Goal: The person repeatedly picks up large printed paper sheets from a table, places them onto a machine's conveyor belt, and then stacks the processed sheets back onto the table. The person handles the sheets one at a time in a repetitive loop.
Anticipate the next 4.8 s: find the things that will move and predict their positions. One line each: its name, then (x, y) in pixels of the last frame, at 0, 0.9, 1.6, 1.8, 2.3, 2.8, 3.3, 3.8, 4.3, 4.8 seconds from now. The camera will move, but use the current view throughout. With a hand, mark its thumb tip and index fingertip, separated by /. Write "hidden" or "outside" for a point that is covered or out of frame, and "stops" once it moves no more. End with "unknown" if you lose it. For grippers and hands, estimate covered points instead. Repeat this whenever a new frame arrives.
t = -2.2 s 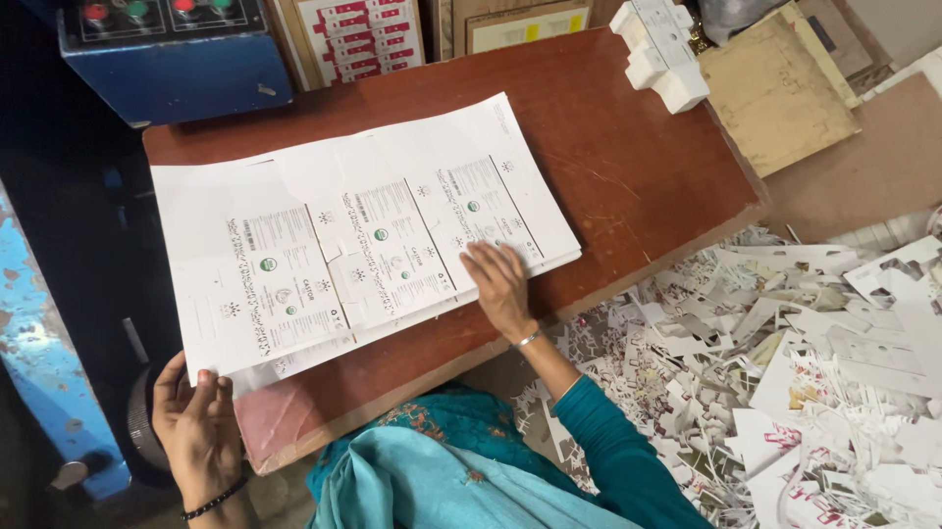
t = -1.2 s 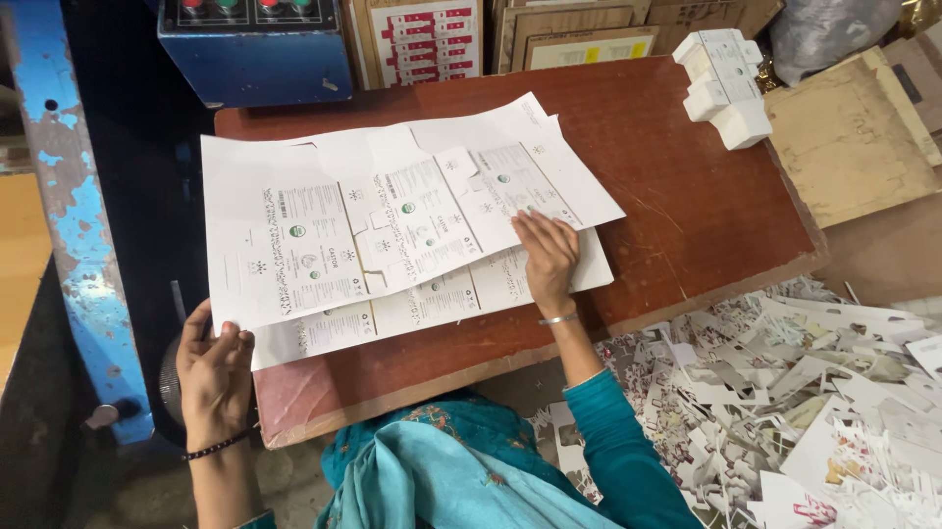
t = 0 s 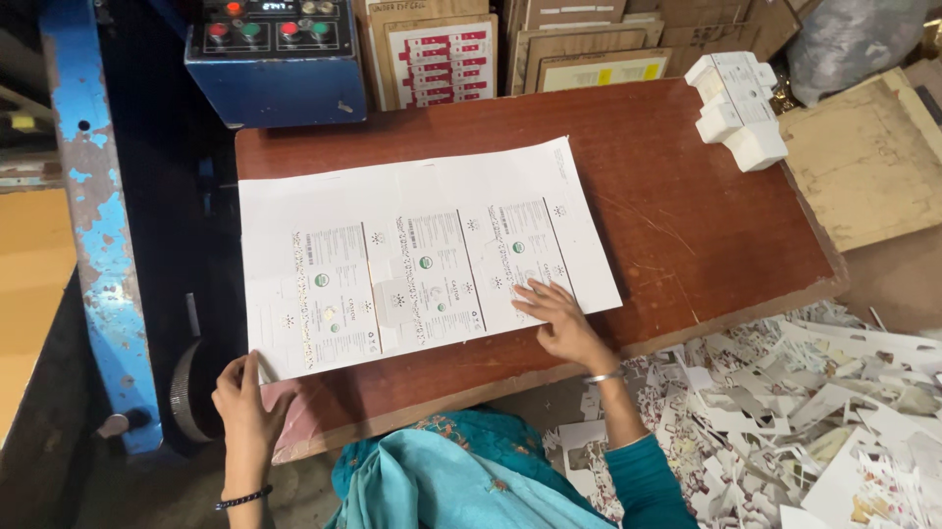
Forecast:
left hand: (291, 390)/(252, 351) (286, 395)/(262, 319) (285, 380)/(264, 310) (325, 386)/(297, 320) (390, 265)/(366, 234) (385, 263)/(369, 230) (376, 255)/(371, 225) (367, 229)/(348, 202) (308, 209)/(249, 207) (281, 219)/(239, 228)
right hand: (544, 323)/(514, 300) (554, 162)/(562, 140) (421, 212)/(442, 172) (423, 208)/(442, 169) (422, 215)/(422, 184) (406, 228)/(404, 221) (408, 234)/(404, 224) (411, 227)/(426, 184) (479, 169)/(495, 147) (478, 159)/(494, 141)

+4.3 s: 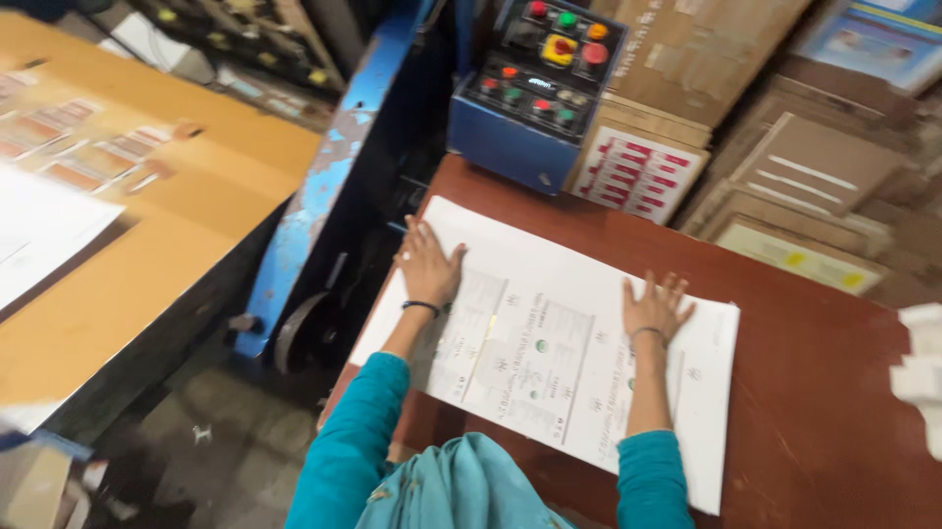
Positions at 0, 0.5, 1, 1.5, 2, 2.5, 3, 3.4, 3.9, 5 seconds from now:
printed paper sheet: (37, 235) (37, 235) (37, 235) outside (19, 287) (474, 314) (535, 343) (549, 345) (543, 340) (552, 331)
left hand: (464, 247)/(421, 222) (440, 245)/(404, 234) (90, 340)/(39, 343) (88, 357)/(81, 338) (259, 407)/(270, 391) (305, 301)/(349, 295) (386, 297)/(392, 290) (401, 296)/(398, 279) (380, 392)/(394, 308) (414, 352)/(411, 283)
right hand: (627, 283)/(653, 270) (632, 276)/(655, 266) (597, 270)/(618, 258) (208, 332)/(210, 303) (219, 301)/(219, 268) (664, 388)/(675, 352) (706, 417)/(725, 392) (713, 428)/(731, 406) (712, 313)/(732, 297) (518, 273)/(532, 249)

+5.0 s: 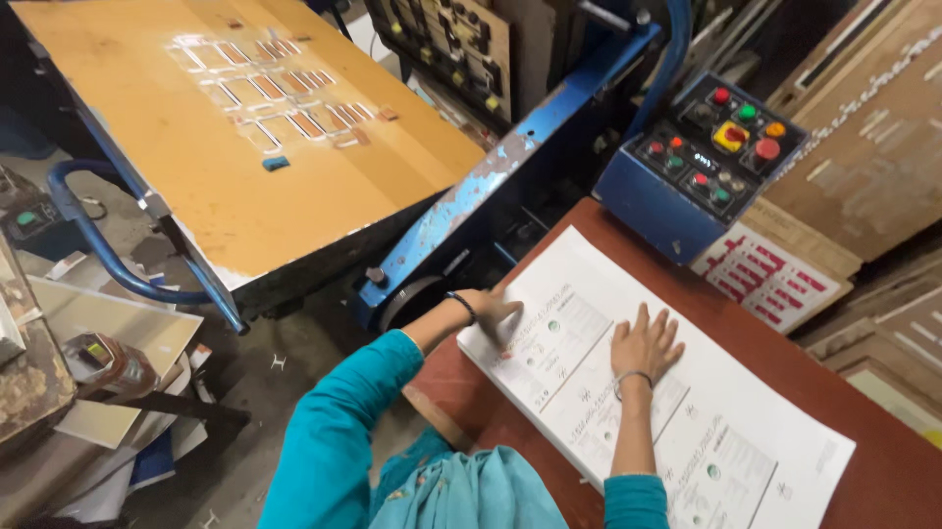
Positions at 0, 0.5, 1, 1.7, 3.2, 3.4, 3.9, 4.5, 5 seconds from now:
left hand: (509, 354)/(524, 294) (561, 295)/(528, 258) (555, 279)/(524, 267) (557, 279)/(524, 263) (514, 75)/(456, 47) (584, 104)/(546, 71) (657, 293)/(642, 292) stops
right hand: (623, 322)/(644, 305) (646, 318)/(656, 308) (652, 313)/(667, 305) (652, 308)/(664, 301) (660, 304)/(665, 307) (663, 298)/(665, 308) (660, 301)/(656, 312) (662, 303)/(660, 315) (661, 306)/(661, 318)

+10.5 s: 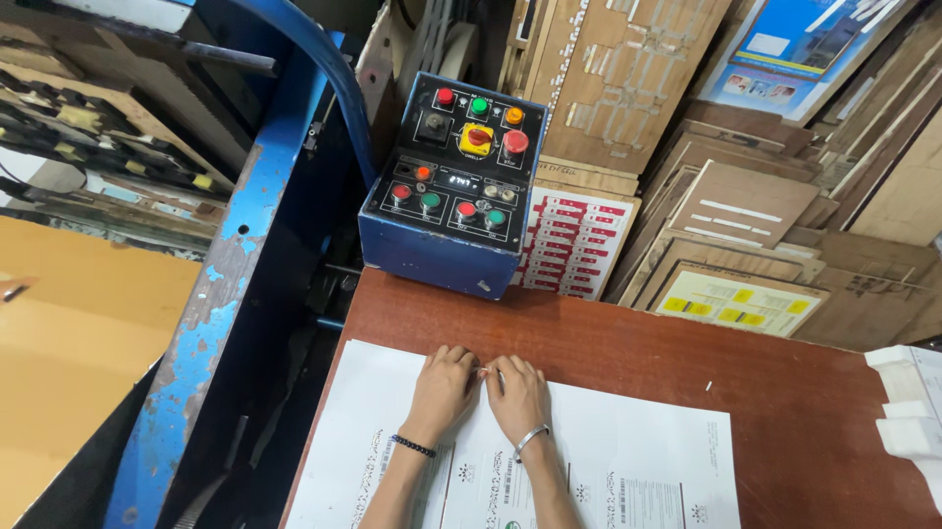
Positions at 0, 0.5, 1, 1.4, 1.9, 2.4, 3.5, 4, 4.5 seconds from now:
left hand: (480, 372)/(475, 367) (480, 370)/(474, 366) (480, 371)/(476, 364) (480, 373)/(474, 366) (481, 371)/(476, 365) (483, 370)/(477, 365) (482, 373)/(477, 367) (487, 363)/(462, 335) (476, 401)/(429, 356)
right hand: (490, 368)/(493, 372) (489, 366)/(491, 373) (490, 366)/(493, 373) (488, 367)/(493, 373) (491, 365)/(494, 371) (492, 366)/(496, 372) (494, 366)/(497, 374) (493, 370)/(493, 347) (484, 358)/(491, 339)

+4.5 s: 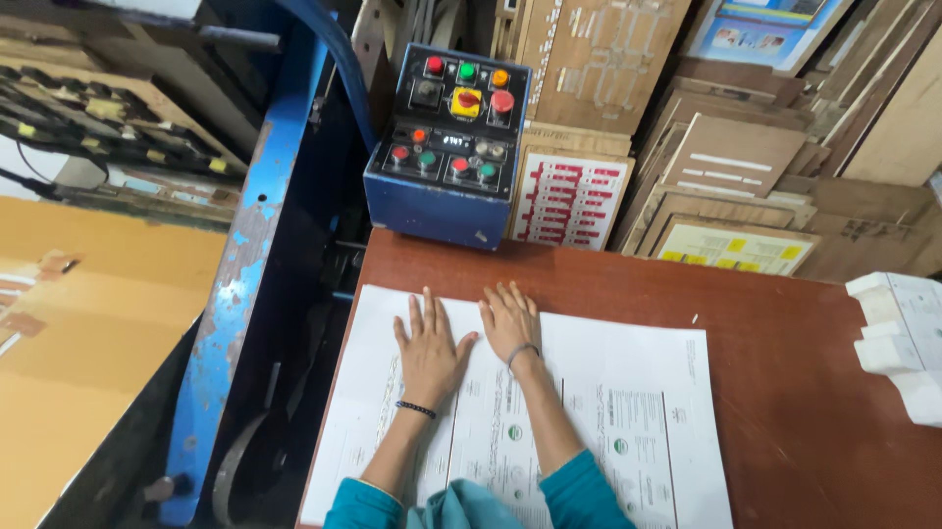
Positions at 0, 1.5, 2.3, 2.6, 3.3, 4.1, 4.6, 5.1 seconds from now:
stack of printed paper sheets: hidden hidden (510, 446) (514, 442) (525, 442) (506, 421) (573, 419) (538, 396)
left hand: (475, 334)/(433, 299) (376, 437)/(323, 411) (278, 525)/(298, 505) (277, 526)/(305, 487) (296, 490)/(333, 430) (360, 408)/(355, 400) (366, 522)/(362, 485) (323, 412)/(318, 385)
right hand: (482, 301)/(489, 286) outside/(416, 478) outside/(413, 489) outside/(429, 508) (473, 523)/(468, 498) (685, 444)/(686, 437) (808, 470)/(788, 451) (774, 470)/(788, 450)

